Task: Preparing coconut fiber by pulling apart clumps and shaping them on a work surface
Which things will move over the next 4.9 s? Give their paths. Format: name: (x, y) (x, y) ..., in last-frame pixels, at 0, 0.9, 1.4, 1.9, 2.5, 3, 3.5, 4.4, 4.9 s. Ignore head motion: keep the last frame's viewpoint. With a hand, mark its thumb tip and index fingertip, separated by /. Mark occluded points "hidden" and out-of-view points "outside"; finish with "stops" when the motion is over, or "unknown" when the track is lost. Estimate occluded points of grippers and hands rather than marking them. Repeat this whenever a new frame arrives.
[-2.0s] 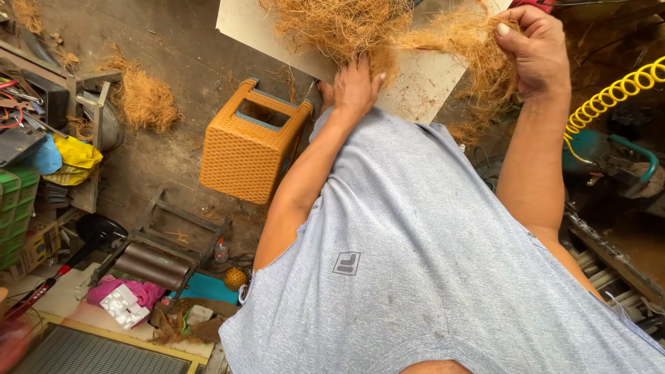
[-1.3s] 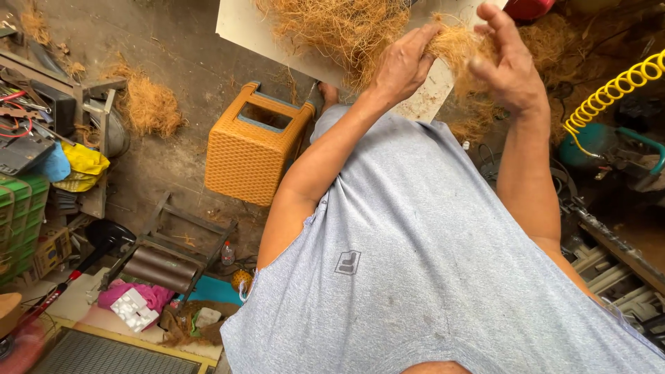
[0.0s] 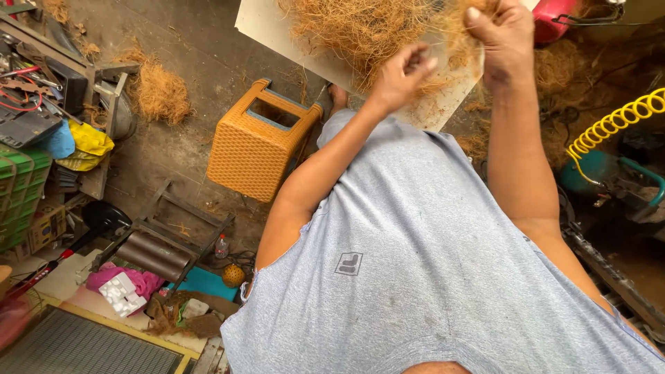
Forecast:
coconut fiber clump: (459, 25) (425, 19) (425, 12) (423, 15) (432, 17) hidden hidden hidden hidden
coconut fiber clump: (436, 85) (436, 85) (436, 85) (436, 85) (436, 85) (436, 85) (436, 85) (411, 86) (409, 91)
left hand: (432, 64)/(426, 44) (421, 30)/(410, 16) (428, 30)/(408, 2) (412, 26)/(391, 0) (428, 12)/outside (424, 16)/outside (417, 18)/outside (388, 111)/(380, 78) (400, 96)/(402, 84)
right hand: (463, 11)/(474, 7) (447, 1)/(452, 2) (432, 28)/(443, 3) (451, 18)/outside (445, 20)/(465, 0) (444, 8)/(453, 5) (441, 2)/(445, 4) (424, 97)/(420, 61) (416, 96)/(411, 81)

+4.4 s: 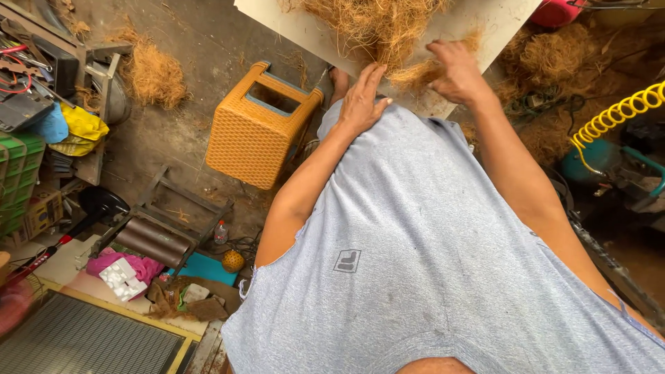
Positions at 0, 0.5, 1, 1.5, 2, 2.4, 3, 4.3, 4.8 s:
coconut fiber clump: (418, 74) (414, 76) (423, 67) (419, 68) (470, 59) (471, 49) (446, 53) (444, 12) (426, 1)
left hand: (391, 99)/(383, 64) (404, 83)/(406, 71) (403, 72)/(403, 73) (417, 76)/(419, 68) (386, 69)/(388, 71) (422, 94)/(411, 56) (434, 74)/(424, 73) (438, 24)/(431, 18) (427, 18)/outside
right hand: (428, 85)/(425, 46) (421, 83)/(416, 67) (433, 68)/(434, 70) (427, 72)/(425, 72) (486, 51)/(485, 45) (499, 35)/(503, 24) (466, 65)/(478, 23) (455, 15)/outside outside

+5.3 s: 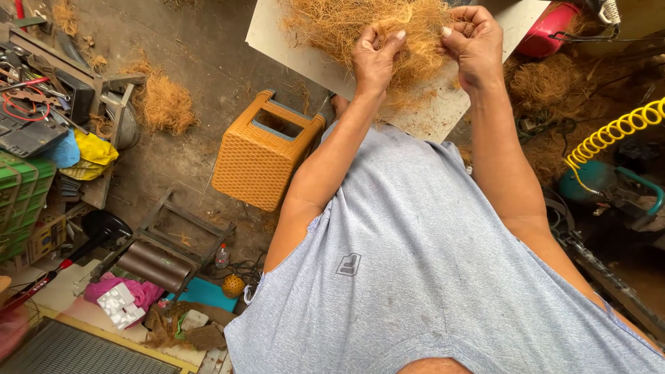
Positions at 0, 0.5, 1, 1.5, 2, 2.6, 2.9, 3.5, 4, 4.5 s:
coconut fiber clump: (418, 27) (421, 22) (421, 24) (420, 18) (406, 8) (346, 3) (391, 14) (427, 46) (420, 44) (416, 44)
left hand: (404, 32)/(390, 37) (415, 36)/(396, 17) (419, 46)/(396, 17) (395, 28)/(394, 24) (394, 24)/(392, 20) (341, 29)/(340, 18) (388, 41)/(388, 35) (414, 47)/(416, 44) (406, 48)/(406, 53) (369, 32)/(374, 30)
right hand: (440, 28)/(453, 14) (442, 27)/(457, 16) (444, 23)/(458, 12) (452, 8)/outside (412, 19)/outside (427, 11)/outside (441, 32)/(440, 20) (415, 46)/(423, 49) (441, 44)/(438, 55) (465, 43)/(462, 47)

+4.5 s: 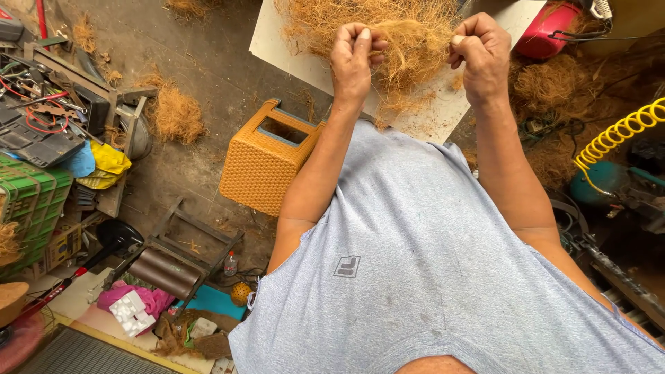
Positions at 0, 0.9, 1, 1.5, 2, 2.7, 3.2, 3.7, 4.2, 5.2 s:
large coconut fiber mat: (359, 27) (359, 27) (359, 27) (359, 27) (359, 27) (364, 39) (358, 49) stops
coconut fiber clump: (412, 44) (420, 38) (420, 41) (437, 36) (439, 32) (441, 25) (377, 19) hidden hidden hidden
coconut fiber clump: hidden hidden hidden hidden hidden hidden hidden (396, 99) (396, 99) (429, 101)
left hand: (366, 34)/(370, 32) (405, 47)/(394, 38) (400, 45)/(389, 37) (394, 47)/(388, 32) (362, 68)/(335, 78) (319, 44)/(306, 51) (304, 54)/(298, 58) (373, 53)/(362, 18) (394, 121)/(405, 104) (403, 102)/(414, 94)
right hand: (459, 41)/(456, 45) (423, 47)/(444, 34) (432, 42)/(452, 31) (468, 26)/(480, 18) unknown

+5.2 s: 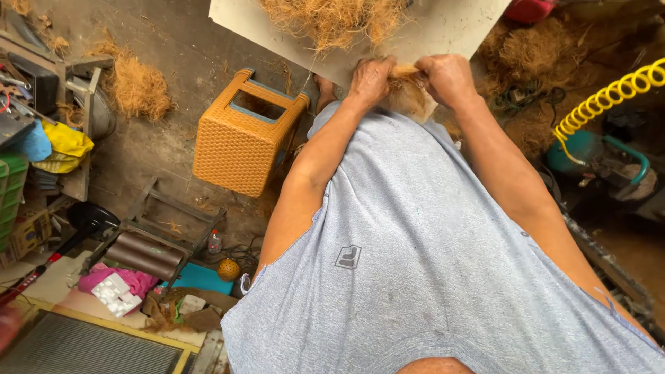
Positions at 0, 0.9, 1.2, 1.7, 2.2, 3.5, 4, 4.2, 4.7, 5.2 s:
coconut fiber clump: (405, 77) (402, 50) (369, 59) (359, 41) (353, 31) (363, 31) hidden hidden hidden hidden
coconut fiber clump: hidden hidden hidden hidden (375, 75) (375, 75) (375, 75) (375, 75) (390, 79) (386, 86)
left hand: (378, 78)/(390, 70) (391, 90)/(387, 67) (354, 63)/(352, 59) (342, 47)/(345, 46) (319, 41)/(306, 29) (329, 52)/(339, 41) (360, 34)/outside (351, 66)/(337, 40) (355, 89)/(369, 68) (395, 91)/(381, 75)
right hand: (414, 72)/(416, 69) (414, 53)/(423, 52) (373, 58)/(374, 63) (367, 38)/(366, 38) (383, 26)/(385, 26) (384, 27)/(390, 31) (413, 34)/(409, 35) (405, 82)/(400, 46) (416, 79)/(412, 79) (395, 96)/(382, 75)

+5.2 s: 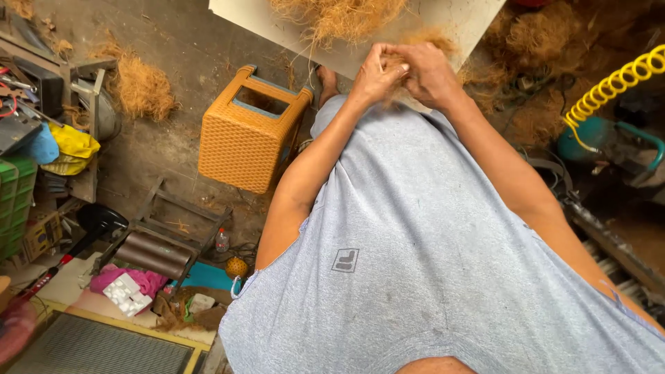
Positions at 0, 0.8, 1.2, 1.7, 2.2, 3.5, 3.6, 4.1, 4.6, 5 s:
large coconut fiber mat: (339, 17) (339, 17) (339, 17) (339, 17) (339, 17) (322, 5) (325, 4) stops
coconut fiber clump: (400, 62) (508, 18) (450, 13) (414, 17) outside hidden hidden hidden hidden hidden
left hand: (409, 67)/(395, 53) (385, 78)/(387, 67) (401, 74)/(390, 48) (392, 35)/(391, 36) (396, 27)/(369, 37) (324, 23)/(318, 29) (319, 21)/(308, 31) (315, 30)/(310, 27) (360, 98)/(358, 84) (386, 75)/(399, 44)
right hand: (410, 72)/(396, 50) outside (440, 28)/outside (430, 9)/(432, 8) outside outside outside outside (409, 68)/(404, 50) (415, 57)/(417, 60)

